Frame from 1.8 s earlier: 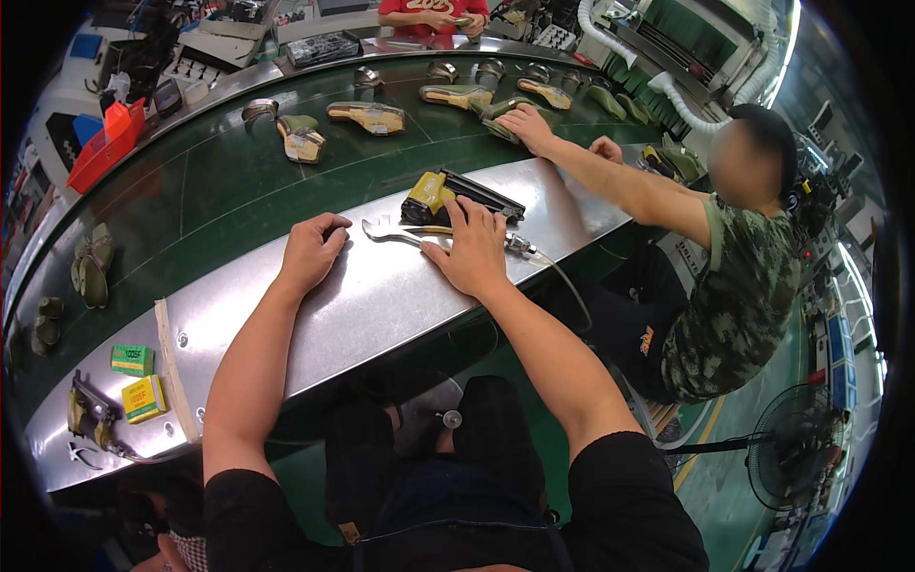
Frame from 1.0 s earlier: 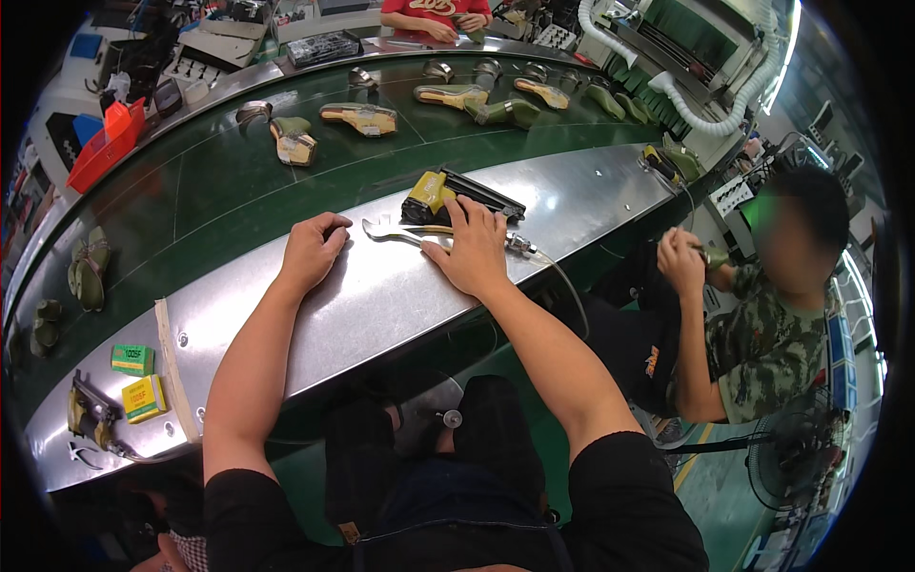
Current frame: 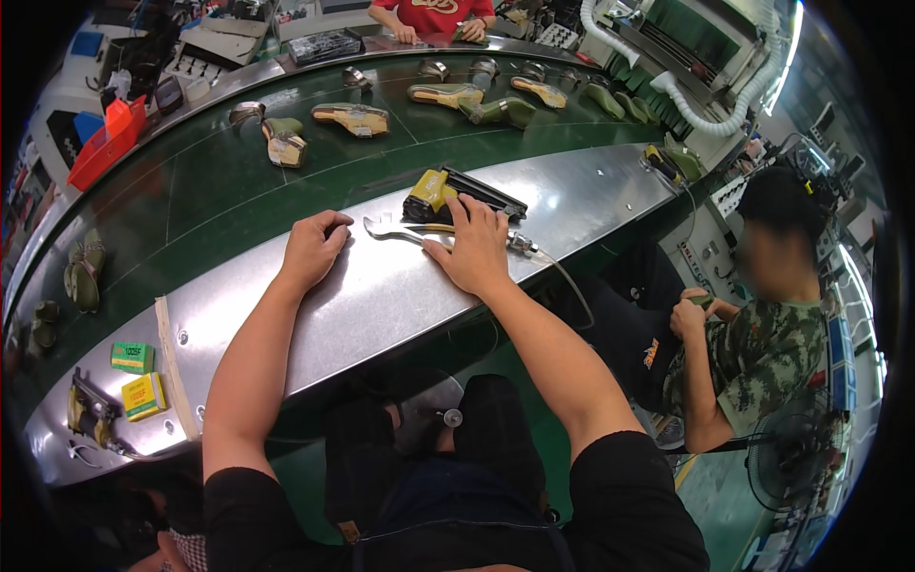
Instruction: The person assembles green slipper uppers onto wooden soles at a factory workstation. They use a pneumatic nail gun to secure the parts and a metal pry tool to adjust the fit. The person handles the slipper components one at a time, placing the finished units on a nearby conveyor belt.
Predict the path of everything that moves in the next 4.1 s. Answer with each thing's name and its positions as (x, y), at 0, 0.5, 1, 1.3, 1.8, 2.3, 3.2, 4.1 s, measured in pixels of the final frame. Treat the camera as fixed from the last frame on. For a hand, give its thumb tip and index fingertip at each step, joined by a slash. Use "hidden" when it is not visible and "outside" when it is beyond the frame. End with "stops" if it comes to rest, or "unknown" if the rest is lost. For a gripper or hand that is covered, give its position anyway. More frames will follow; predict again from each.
left hand: (343, 227)/(348, 222) (346, 225)/(351, 221) (348, 226)/(353, 221) (351, 226)/(356, 221) (353, 225)/(357, 220) (354, 224)/(358, 219) (359, 223)/(362, 218) (366, 220)/(369, 215)

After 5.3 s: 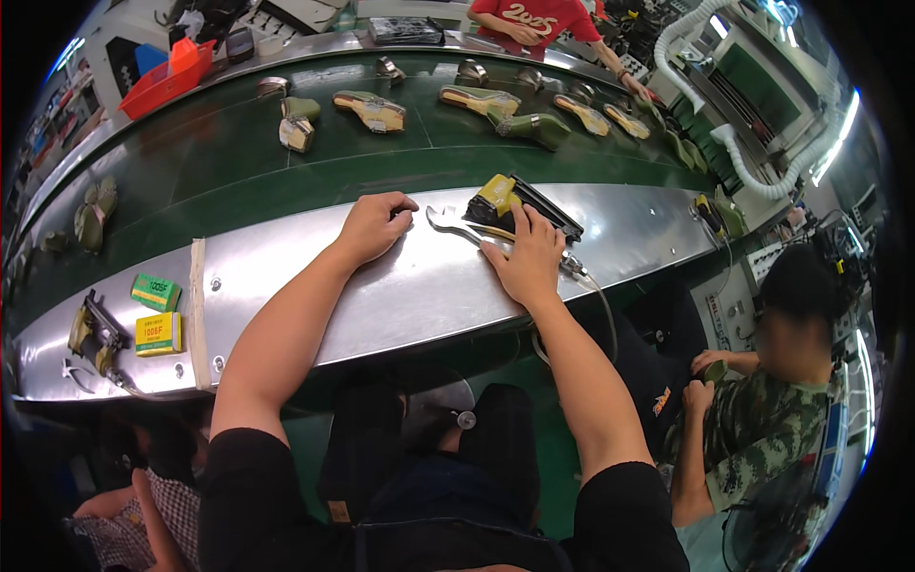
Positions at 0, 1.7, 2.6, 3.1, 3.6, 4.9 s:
left hand: (410, 217)/(413, 208) (425, 213)/(428, 206) (429, 213)/(433, 207) (430, 213)/(434, 207) (434, 211)/(438, 206) (453, 206)/(455, 201)
right hand: (485, 247)/(519, 206) (501, 246)/(533, 206) (506, 245)/(538, 206) unknown

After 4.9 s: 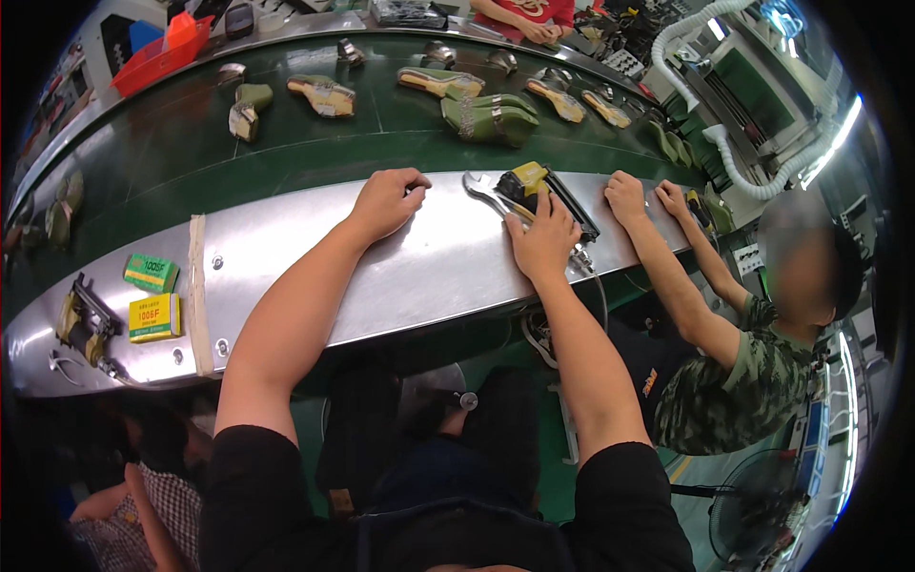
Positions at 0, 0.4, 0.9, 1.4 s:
left hand: (424, 191)/(427, 186) (402, 163)/(406, 157) (393, 165)/(394, 158) (352, 129)/(355, 128)
right hand: (512, 219)/(547, 192) (517, 220)/(549, 192) (518, 225)/(550, 193) (456, 93)/(472, 62)

